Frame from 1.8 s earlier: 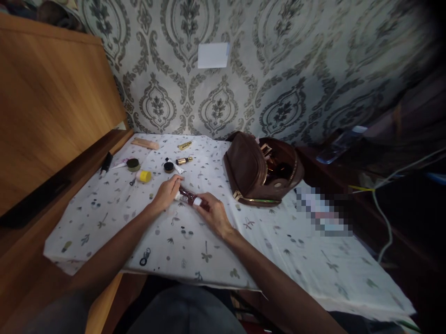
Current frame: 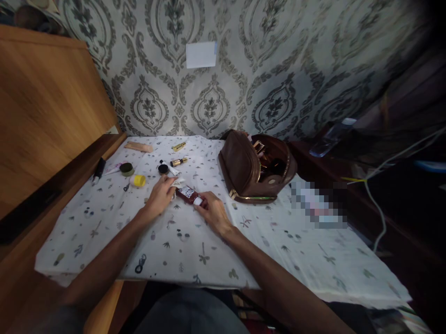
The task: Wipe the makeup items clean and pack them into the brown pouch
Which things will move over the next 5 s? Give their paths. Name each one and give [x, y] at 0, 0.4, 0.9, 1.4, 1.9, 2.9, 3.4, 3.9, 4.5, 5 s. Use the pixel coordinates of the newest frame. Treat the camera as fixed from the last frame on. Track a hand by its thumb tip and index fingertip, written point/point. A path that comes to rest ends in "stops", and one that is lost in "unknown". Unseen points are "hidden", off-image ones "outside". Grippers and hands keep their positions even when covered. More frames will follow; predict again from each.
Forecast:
dark red glass bottle with white cap: [190, 196] [200, 201] [190, 193] [189, 189] [190, 192] [200, 179] [204, 181] [202, 185] [203, 184] [265, 162]
white tissue: [176, 184] [196, 202] [176, 185] [197, 195] [177, 184] [201, 191] [192, 193] [196, 203] [204, 222] [212, 201]
left hand: [173, 186]/[178, 179] [188, 202]/[202, 195] [174, 188]/[181, 181] [189, 203]/[201, 195] [174, 186]/[182, 180] [188, 198]/[204, 194] [184, 192]/[194, 187] [200, 198]/[199, 194] [208, 213]/[205, 212] [214, 184]/[212, 187]
right hand: [197, 205]/[195, 198] [200, 207]/[199, 195] [197, 199]/[197, 192] [198, 199]/[199, 201] [196, 198]/[195, 196] [202, 193]/[202, 190] [204, 189]/[202, 187] [198, 196]/[200, 188] [203, 195]/[204, 186] [283, 168]/[271, 166]

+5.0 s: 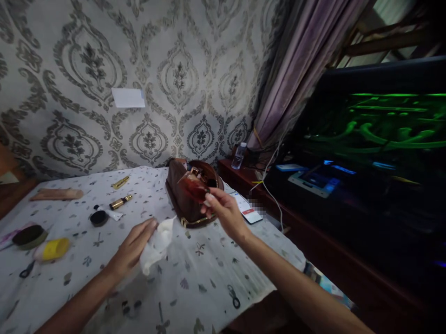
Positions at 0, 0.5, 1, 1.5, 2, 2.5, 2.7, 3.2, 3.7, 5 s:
dark red glass bottle with white cap: [197, 189] [214, 178] [209, 187] [207, 195] [208, 195] [206, 196] [212, 194] stops
white tissue: [157, 244] [180, 248] [200, 251] [204, 247] [201, 245] [197, 239] hidden hidden hidden [114, 234]
left hand: [156, 223]/[156, 226] [213, 220]/[213, 205] [208, 226]/[212, 208] [208, 225]/[210, 207] [204, 223]/[210, 209] [198, 221]/[205, 207] [181, 223]/[200, 207] [183, 228]/[198, 216] [160, 241]/[161, 240] [119, 243]/[117, 240]
right hand: [206, 194]/[200, 193] [221, 170]/[220, 168] [207, 180]/[212, 182] [208, 194]/[209, 193] [212, 208]/[210, 208] [209, 206]/[209, 208] [211, 206]/[206, 208] [218, 215]/[207, 206] [205, 225]/[195, 217] [136, 244]/[128, 247]

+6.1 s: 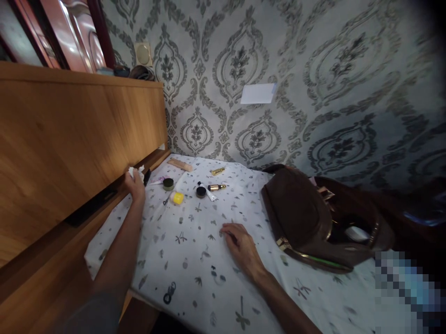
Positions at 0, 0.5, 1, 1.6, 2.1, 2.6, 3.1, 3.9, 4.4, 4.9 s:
white tissue: [136, 173] [165, 187] [208, 208] [286, 268] [234, 263] [217, 219] [237, 244] [204, 219] [218, 230] [226, 237]
black cosmetic tube: [146, 177] [145, 177] [224, 202] [299, 254] [215, 229] [219, 232] [209, 222] [220, 228] [223, 231] [222, 227]
left hand: [136, 168]/[140, 171] [143, 187]/[142, 187] [227, 217]/[217, 213] [307, 272]/[280, 260] [255, 266]/[235, 258] [224, 226]/[218, 223] [230, 244]/[241, 244] [201, 221]/[208, 217] [210, 229]/[222, 223] [217, 233]/[229, 228]
right hand: [227, 234]/[219, 233] [226, 236]/[218, 235] [249, 220]/[242, 213] [345, 284]/[316, 257] [244, 257]/[243, 237] [238, 243]/[234, 237] [239, 250]/[237, 248] [237, 245]/[235, 238] [239, 246]/[235, 242] [237, 244]/[236, 248]

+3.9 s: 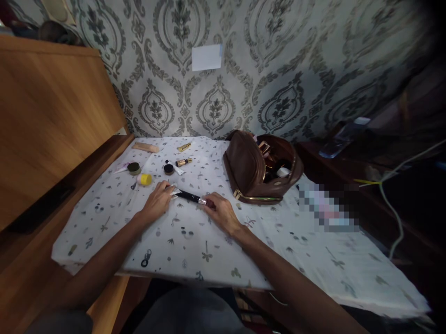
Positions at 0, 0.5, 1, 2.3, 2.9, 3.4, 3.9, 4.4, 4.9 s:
white tissue: [174, 192] [185, 198] [193, 201] [190, 196] [181, 190] [192, 196] [184, 185] [194, 196] [176, 181]
black cosmetic tube: [190, 197] [194, 198] [193, 195] [195, 198] [194, 196] [197, 197] [195, 195] [199, 197] [195, 188]
left hand: [171, 194]/[177, 189] [178, 199]/[188, 191] [184, 200]/[194, 194] [182, 197]/[191, 191] [176, 193]/[185, 186] [185, 196]/[194, 188] [179, 189]/[188, 181] [186, 199]/[196, 190] [181, 175]/[181, 181]
right hand: [202, 205]/[200, 200] [204, 205]/[200, 203] [202, 204]/[203, 207] [203, 204]/[201, 204] [204, 204]/[202, 203] [203, 203]/[204, 207] [203, 204]/[202, 201] [204, 202]/[204, 205] [205, 196]/[206, 198]

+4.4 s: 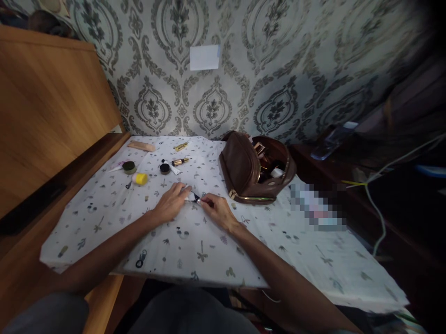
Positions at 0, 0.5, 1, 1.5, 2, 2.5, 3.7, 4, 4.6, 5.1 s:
white tissue: [190, 196] [173, 180] [198, 195] [186, 195] [173, 188] hidden [251, 168] stops
black cosmetic tube: [195, 197] [191, 188] [200, 174] [204, 191] [199, 189] [221, 185] [286, 153] [264, 152] [262, 150] hidden
left hand: [182, 198]/[192, 189] [178, 174]/[177, 181] [207, 188]/[205, 190] [193, 201]/[189, 197] [180, 179]/[176, 183] unknown
right hand: [200, 202]/[200, 205] [201, 195]/[203, 198] [201, 197]/[202, 200] [213, 187]/[212, 183] [212, 191]/[213, 187] [247, 183]/[237, 181] [291, 147]/[285, 149] [263, 153]/[261, 153] [268, 151]/[265, 145] [292, 178]/[286, 180]

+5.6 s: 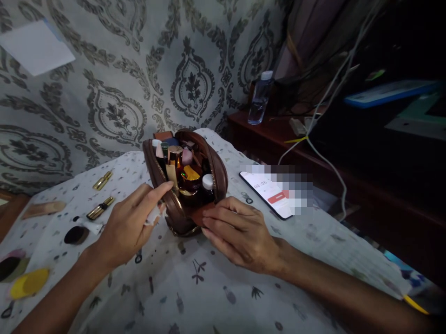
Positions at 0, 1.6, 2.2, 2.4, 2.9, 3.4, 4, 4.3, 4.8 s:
white tissue: [154, 214] [37, 291] [112, 287] [104, 285] [107, 261] [106, 287] [103, 297] [98, 297] [85, 309]
small jar with yellow lid: [29, 283] [50, 274] [123, 268] [117, 270] [122, 274] [125, 269] [106, 286] [107, 288] [112, 290]
left hand: [157, 206]/[172, 184] [48, 288]/[54, 264] [119, 285]/[122, 267] [110, 281]/[116, 273] [108, 260]/[117, 257] [107, 283]/[119, 261] [105, 297]/[113, 268] [97, 292]/[109, 277] [82, 283]/[98, 291]
right hand: [203, 227]/[200, 230] [102, 317]/[96, 302] [112, 297]/[112, 268] [99, 305]/[110, 271] [119, 297]/[111, 275] [118, 291]/[115, 267] [73, 325]/[111, 291] outside/[111, 286] outside/[108, 281]

